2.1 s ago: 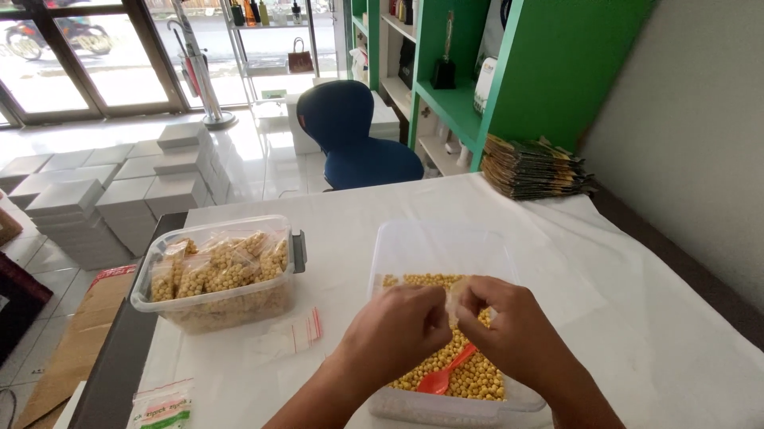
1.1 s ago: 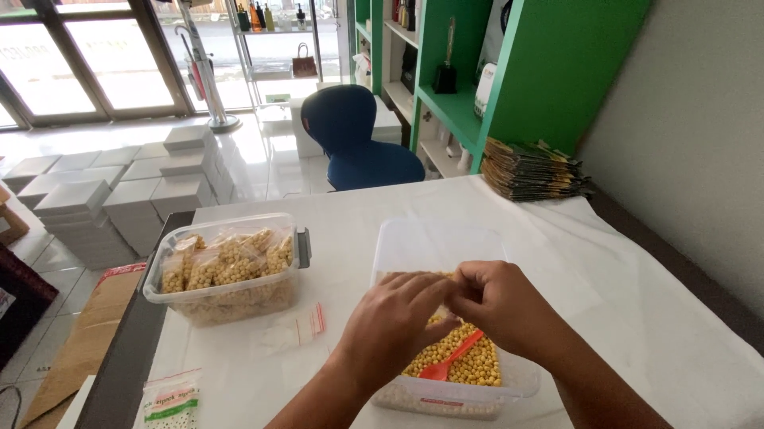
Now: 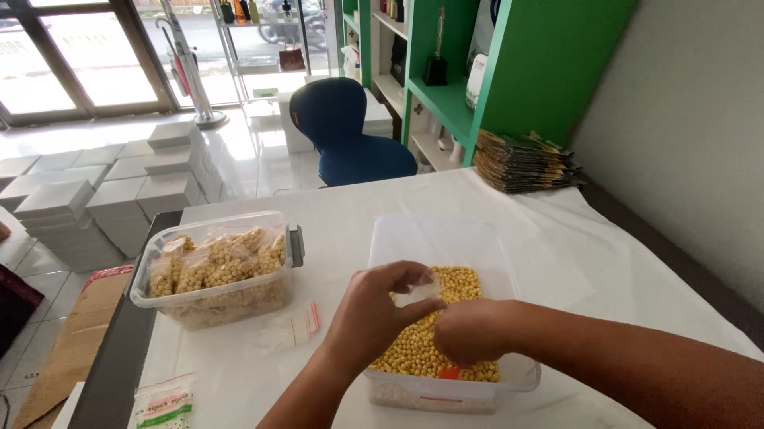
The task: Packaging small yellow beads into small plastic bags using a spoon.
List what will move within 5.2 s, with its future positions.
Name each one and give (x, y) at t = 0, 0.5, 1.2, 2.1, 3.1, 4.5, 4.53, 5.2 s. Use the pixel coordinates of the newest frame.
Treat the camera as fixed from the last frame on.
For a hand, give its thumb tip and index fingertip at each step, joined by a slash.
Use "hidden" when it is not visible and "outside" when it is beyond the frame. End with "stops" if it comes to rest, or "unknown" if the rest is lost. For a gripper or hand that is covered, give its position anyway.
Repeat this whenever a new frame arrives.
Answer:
orange plastic spoon: (451, 369) (444, 365) (488, 278) (455, 280) (476, 305) (455, 340) (457, 349) (483, 298)
left hand: (445, 306)/(431, 272) (443, 305)/(429, 272) (444, 314)/(431, 286) (443, 322)/(424, 310) (442, 303)/(423, 283) (439, 298)/(427, 274) (440, 298)/(427, 273) (442, 308)/(430, 285)
right hand: (456, 348)/(460, 349) (456, 351)/(458, 359) (496, 276)/(503, 284) (487, 269)/(481, 281) (484, 302)/(490, 308) (448, 319)/(457, 333) (458, 326)/(463, 341) (496, 293)/(497, 302)

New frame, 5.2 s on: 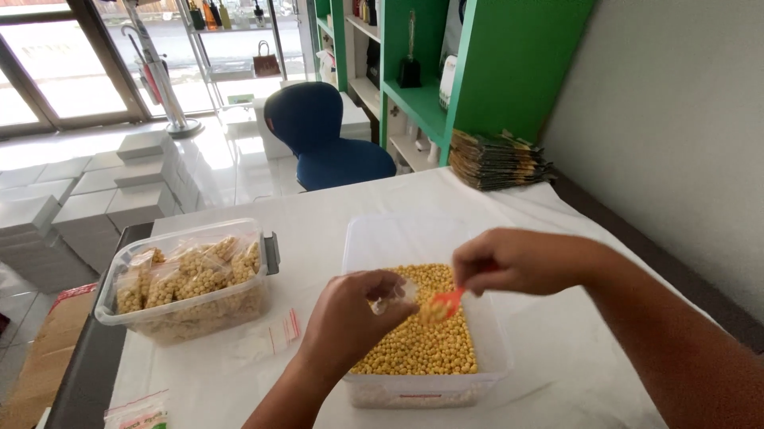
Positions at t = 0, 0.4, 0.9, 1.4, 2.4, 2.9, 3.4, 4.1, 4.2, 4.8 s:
orange plastic spoon: (456, 296) (451, 275) (454, 273) (438, 279) (420, 351) stops
small clear zip bag: (398, 298) (397, 307) (400, 306) (393, 309) (398, 300) (402, 298) (404, 305) (393, 296) (376, 292) hidden
left hand: (418, 308)/(405, 286) (423, 324)/(407, 301) (420, 323)/(407, 302) (420, 320)/(408, 303) (414, 302)/(399, 298) (395, 283)/(396, 287) (401, 287)/(399, 295) (396, 309)/(395, 286) (375, 298)/(379, 276) (171, 324)/(209, 290)
right hand: (470, 290)/(471, 299) (466, 269)/(468, 283) (473, 265)/(472, 276) (452, 271)/(461, 281) (411, 288)/(415, 295) (414, 282)/(418, 288) (399, 286)/(408, 289) (413, 294)/(424, 304) (409, 304)/(418, 307) (412, 327)/(424, 329)

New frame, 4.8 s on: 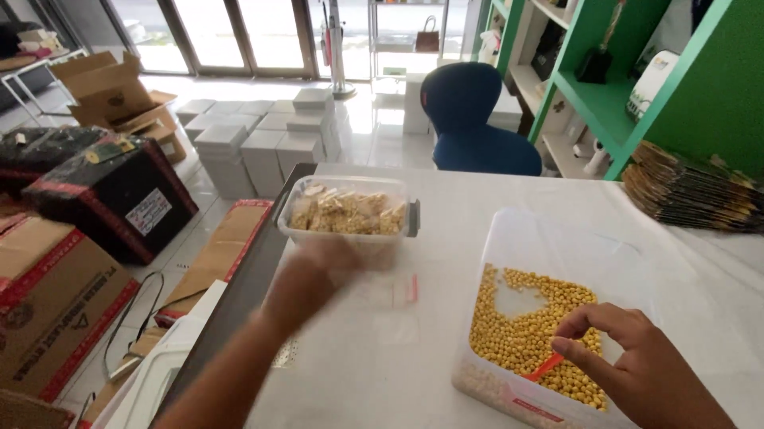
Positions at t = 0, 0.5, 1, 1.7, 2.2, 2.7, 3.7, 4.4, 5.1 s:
small clear zip bag: hidden hidden (564, 318) (584, 307) (586, 317) (582, 315) (587, 313) (568, 305) (570, 331)
left hand: (332, 250)/(366, 233) (379, 334)/(390, 331) (551, 299)/(551, 305) (592, 329)/(568, 334) (592, 320)/(564, 338) (570, 320)/(552, 329) (579, 319)/(559, 327) (605, 335)/(609, 286) (597, 365)/(609, 318)
right hand: (552, 340)/(562, 348) (549, 343)/(559, 355) (590, 318)/(583, 326) (598, 308)/(585, 319) (571, 319)/(574, 338) (580, 320)/(583, 339) (584, 327)/(589, 344) (593, 321)/(596, 334) (589, 337)/(607, 351)

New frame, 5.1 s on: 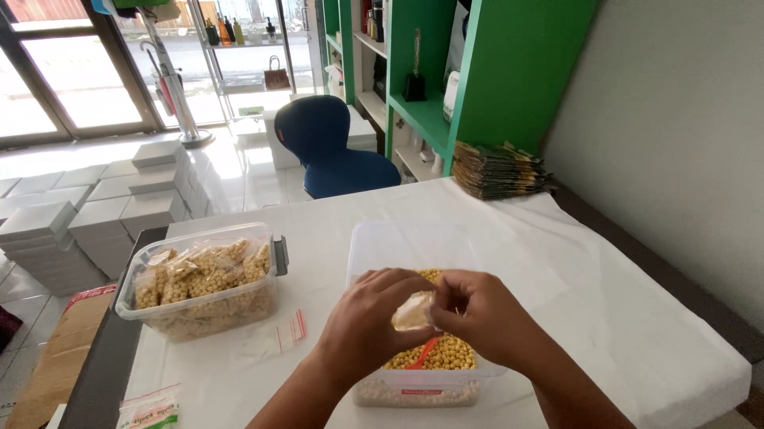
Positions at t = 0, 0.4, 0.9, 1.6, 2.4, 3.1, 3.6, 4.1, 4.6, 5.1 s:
orange plastic spoon: (426, 353) (426, 353) (426, 353) (429, 354) (415, 362) (459, 285) (451, 271) (441, 269) (435, 332) (419, 344)
small clear zip bag: (414, 312) (412, 314) (408, 310) (403, 285) (400, 282) (404, 291) (402, 297) (402, 295) (399, 283) (400, 278)
left hand: (439, 332)/(436, 290) (441, 331)/(435, 299) (437, 320)/(433, 295) (422, 291)/(412, 274) (418, 293)/(409, 266) (418, 306)/(411, 280) (419, 310)/(412, 284) (417, 310)/(410, 283) (412, 276)/(404, 262) (416, 291)/(408, 262)
right hand: (430, 311)/(443, 317) (418, 308)/(434, 305) (416, 299)/(427, 293) (438, 353)/(436, 363) (425, 348)/(422, 354) (479, 275)/(478, 284) (464, 257)/(468, 269) (455, 256)/(457, 263) (445, 317)/(448, 323) (429, 332)/(427, 337)

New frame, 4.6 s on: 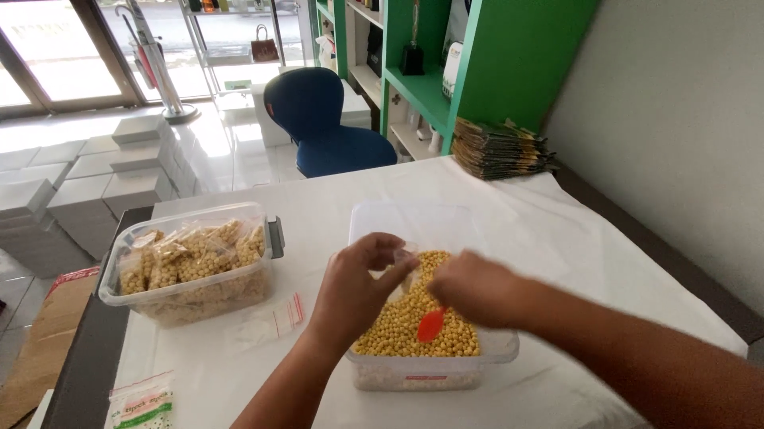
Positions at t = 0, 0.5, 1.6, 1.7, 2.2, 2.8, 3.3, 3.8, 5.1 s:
orange plastic spoon: (437, 318) (421, 331) (463, 254) (464, 254) (461, 253) (458, 246) (435, 346) (466, 273) (453, 256)
left hand: (417, 261)/(407, 246) (420, 277)/(411, 246) (433, 299)/(418, 269) (433, 297)/(419, 268) (432, 297)/(420, 268) (420, 277)/(413, 256) (422, 273)/(413, 252) (425, 286)/(413, 262) (429, 291)/(415, 264)
right hand: (447, 302)/(450, 308) (433, 319)/(430, 323) (482, 248)/(483, 255) (482, 245)/(485, 256) (485, 240)/(482, 253) (492, 232)/(490, 251) (440, 335)/(443, 336) (479, 265)/(481, 276) (467, 251)/(471, 263)

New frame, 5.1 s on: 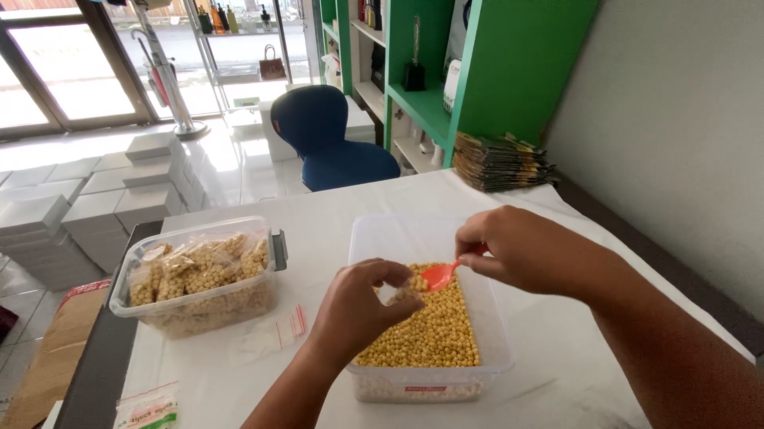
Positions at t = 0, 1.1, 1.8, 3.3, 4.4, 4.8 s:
orange plastic spoon: (450, 268) (434, 353) stops
small clear zip bag: (259, 340) (259, 340) (259, 340) (259, 340) (409, 282) (411, 291)
left hand: (426, 303)/(412, 277) (404, 280)/(403, 278) (402, 276)/(405, 279) (231, 383)/(240, 378) (409, 268)/(415, 269) (418, 289)/(387, 310)
right hand: (462, 263)/(466, 275) (405, 288)/(412, 278) (414, 279)/(421, 285) (419, 334)/(436, 340) (429, 280)/(422, 298) (404, 292)/(430, 307)

